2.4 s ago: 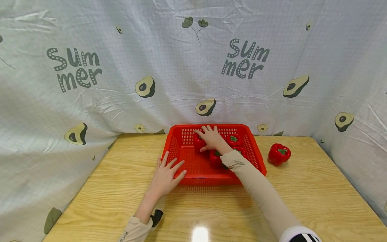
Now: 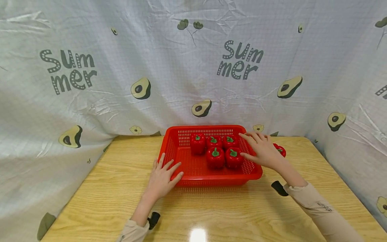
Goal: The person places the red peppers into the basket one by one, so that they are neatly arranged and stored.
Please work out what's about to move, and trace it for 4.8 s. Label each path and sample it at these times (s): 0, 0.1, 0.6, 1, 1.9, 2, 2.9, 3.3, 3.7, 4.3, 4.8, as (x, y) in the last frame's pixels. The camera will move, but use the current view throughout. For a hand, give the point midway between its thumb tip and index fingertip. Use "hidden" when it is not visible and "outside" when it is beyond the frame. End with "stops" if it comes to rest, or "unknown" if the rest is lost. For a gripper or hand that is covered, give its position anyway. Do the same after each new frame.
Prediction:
right hand: (237, 145) (241, 146) (259, 142) (268, 143) (266, 147) (266, 147) (267, 148) (267, 149) (268, 150) (270, 148) (266, 145)

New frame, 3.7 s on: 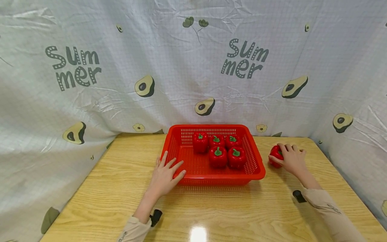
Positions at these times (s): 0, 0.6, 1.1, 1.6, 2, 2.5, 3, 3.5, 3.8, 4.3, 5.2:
red bell pepper: (279, 156) (281, 154) (278, 149) (265, 144) (246, 139) (226, 139) (210, 143) (201, 149) (200, 151) (201, 153) (201, 157)
right hand: (272, 150) (274, 148) (270, 145) (256, 141) (237, 138) (215, 140) (200, 144) (193, 151) (191, 154) (190, 154) (191, 161)

